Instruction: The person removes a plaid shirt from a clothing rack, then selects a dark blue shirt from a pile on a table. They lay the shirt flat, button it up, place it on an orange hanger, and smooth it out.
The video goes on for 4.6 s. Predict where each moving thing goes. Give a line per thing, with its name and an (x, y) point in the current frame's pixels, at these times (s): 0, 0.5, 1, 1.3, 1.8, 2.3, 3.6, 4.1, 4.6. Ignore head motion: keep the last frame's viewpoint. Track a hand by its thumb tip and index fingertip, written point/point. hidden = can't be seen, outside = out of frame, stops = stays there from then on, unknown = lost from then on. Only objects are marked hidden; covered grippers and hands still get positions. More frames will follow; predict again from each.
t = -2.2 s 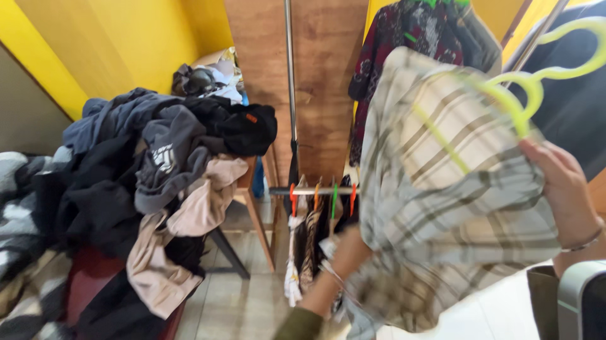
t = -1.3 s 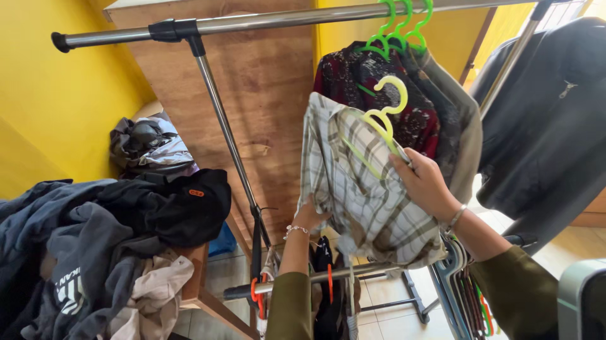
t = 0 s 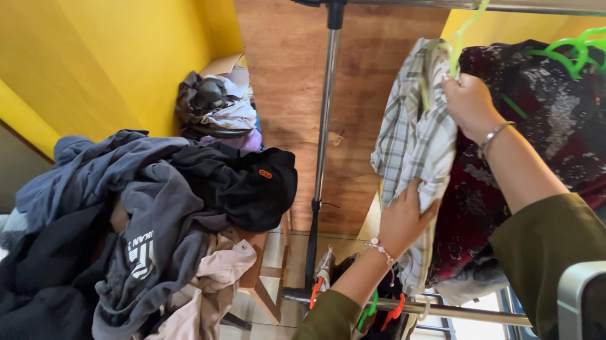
plaid shirt on yellow-green hanger: (417, 151) (381, 144) (345, 136) (358, 148) (371, 143) (415, 148) (445, 178) (445, 178) (416, 171)
red floral shirt on green hanger: (492, 179) (492, 179) (492, 179) (492, 179) (516, 158) (496, 185) (546, 154) (480, 163) (434, 175)
dark patterned shirt on green hanger: outside outside outside outside outside outside outside (562, 174) (550, 191)
left hand: (443, 207)/(419, 179) (374, 206)/(364, 184) (332, 213)/(324, 202) (338, 224)/(325, 202) (348, 243)/(332, 220) (404, 142)/(378, 123) outside (484, 119)/(457, 120) (411, 127)/(395, 142)
right hand: (445, 78)/(440, 93) (409, 76)/(399, 84) (460, 104)/(468, 95) (565, 125)/(587, 117) (534, 132)/(545, 110) (491, 145)/(510, 118) outside outside (591, 136)/(598, 138)

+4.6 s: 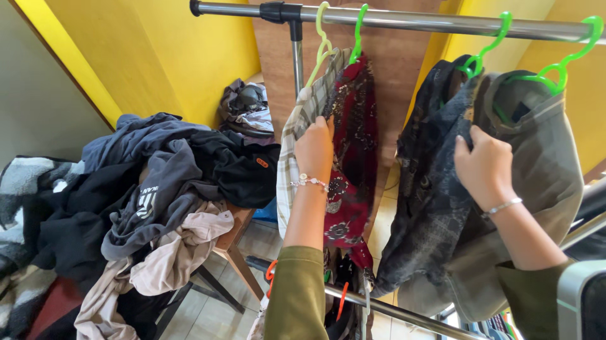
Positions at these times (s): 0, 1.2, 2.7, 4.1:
plaid shirt on yellow-green hanger: (301, 142) (302, 131) (321, 158) (329, 165)
red floral shirt on green hanger: (352, 161) (347, 150) (356, 181) (356, 181)
dark patterned shirt on green hanger: (431, 179) (407, 178) stops
khaki shirt on green hanger: (526, 184) (501, 182) (460, 272) (460, 272)
left hand: (331, 119)/(322, 131) (333, 124)/(327, 129) (338, 212)/(325, 202) (321, 292)/(317, 276)
right hand: (458, 136)/(468, 139) (554, 147)/(575, 139) (358, 251)/(367, 220) (371, 289)/(368, 280)

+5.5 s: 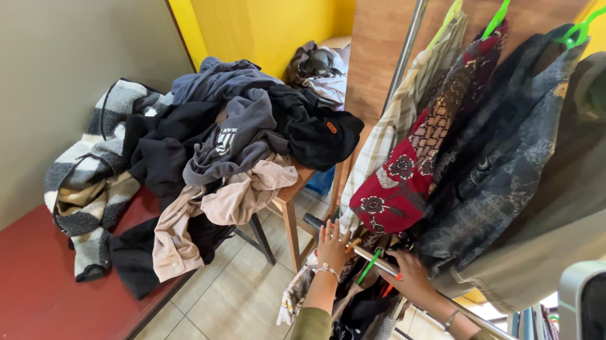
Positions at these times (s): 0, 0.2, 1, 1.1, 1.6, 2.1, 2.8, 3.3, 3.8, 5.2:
beige jacket with black lining: (223, 203) (223, 203) (223, 203) (223, 203) (223, 203) (223, 203) (202, 226) (213, 227) (158, 202) (172, 223)
gray hoodie with white logo: (237, 137) (237, 137) (237, 137) (237, 137) (237, 137) (237, 137) (237, 137) (231, 178) (234, 146) (247, 142)
left hand: (354, 252)/(349, 230) (350, 262)/(348, 236) outside/(141, 339) outside/(127, 336) outside (59, 304)/(49, 297) (176, 242)/(174, 244) (189, 249)/(191, 237) (111, 231)/(113, 219) (203, 211)/(193, 201)
right hand: (381, 274)/(389, 253) (369, 266)/(376, 244) (333, 199)/(350, 184) (303, 201)/(315, 185) (195, 215)/(189, 191) (152, 186)/(146, 159) (145, 197)/(146, 181) (213, 215)/(209, 187) (214, 176)/(223, 152) (244, 159)/(253, 143)

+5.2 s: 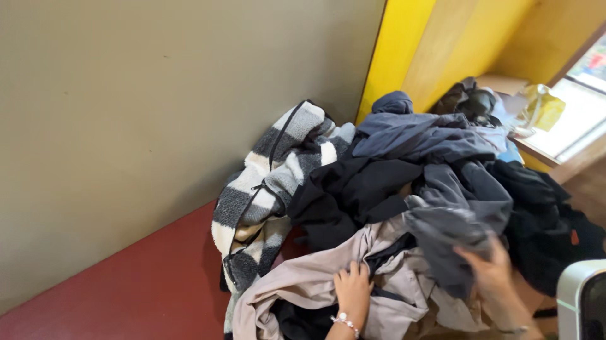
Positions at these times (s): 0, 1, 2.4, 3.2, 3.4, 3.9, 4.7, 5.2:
beige jacket with black lining: (331, 283) (311, 271) (299, 272) (296, 282) (298, 278) (303, 280) (266, 329) (304, 307)
gray hoodie with white logo: (459, 222) (482, 212) (423, 221) stops
black garment: (350, 198) (350, 198) (350, 198) (361, 209) (356, 211) (347, 193) (301, 240) (285, 238)
left hand: (372, 282)/(362, 265) (84, 276)/(66, 265) (308, 283)/(302, 289) (316, 290)/(306, 287) (315, 286)/(305, 285) (312, 281)/(304, 286) (304, 273)/(297, 272) (281, 252)/(284, 246)
right hand: (459, 249)/(471, 227) (517, 194)/(539, 175) (366, 189)/(370, 170) (372, 250)/(376, 243) (356, 237)/(367, 205) (375, 172)/(378, 169) (334, 305)/(316, 266) (329, 268)/(324, 243)

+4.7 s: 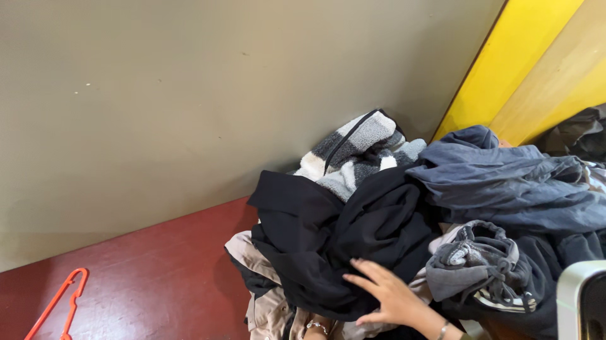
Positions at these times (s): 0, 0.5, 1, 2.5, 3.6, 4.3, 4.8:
beige jacket with black lining: (284, 312) (325, 304) stops
black garment: (341, 241) (325, 232) (293, 197) stops
dark blue shirt: (502, 184) (502, 184) (493, 185) (364, 255) (0, 290) outside outside
left hand: (333, 272)/(326, 267) (316, 244)/(320, 239) (358, 283)/(346, 267) (263, 288)/(284, 274) outside outside outside
right hand: (359, 320)/(351, 275) (365, 284)/(366, 256) (502, 199)/(512, 184) (434, 256)/(430, 250) (251, 206)/(262, 187) (183, 294)/(186, 274) (201, 297)/(204, 285)

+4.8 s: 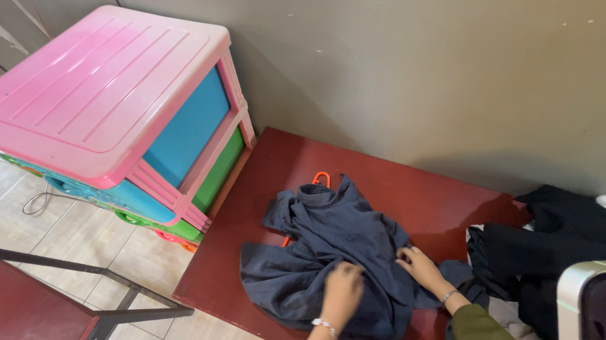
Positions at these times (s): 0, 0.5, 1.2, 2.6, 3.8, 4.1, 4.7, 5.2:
dark blue shirt: (336, 260) (338, 250) (343, 254) (518, 147) (516, 119) (426, 219) (393, 242) (381, 236)
left hand: (359, 280)/(360, 272) (313, 225)/(297, 212) (305, 202)/(301, 198) (420, 91)/(461, 37) (334, 76)/(365, 28) (318, 245)/(348, 229) (327, 273)/(325, 253) (321, 281)/(316, 264)
right hand: (397, 262)/(400, 254) (383, 230)/(390, 214) (386, 236)/(383, 240) outside outside (557, 286)/(524, 255) (430, 296)/(442, 274) (424, 296)/(436, 273)

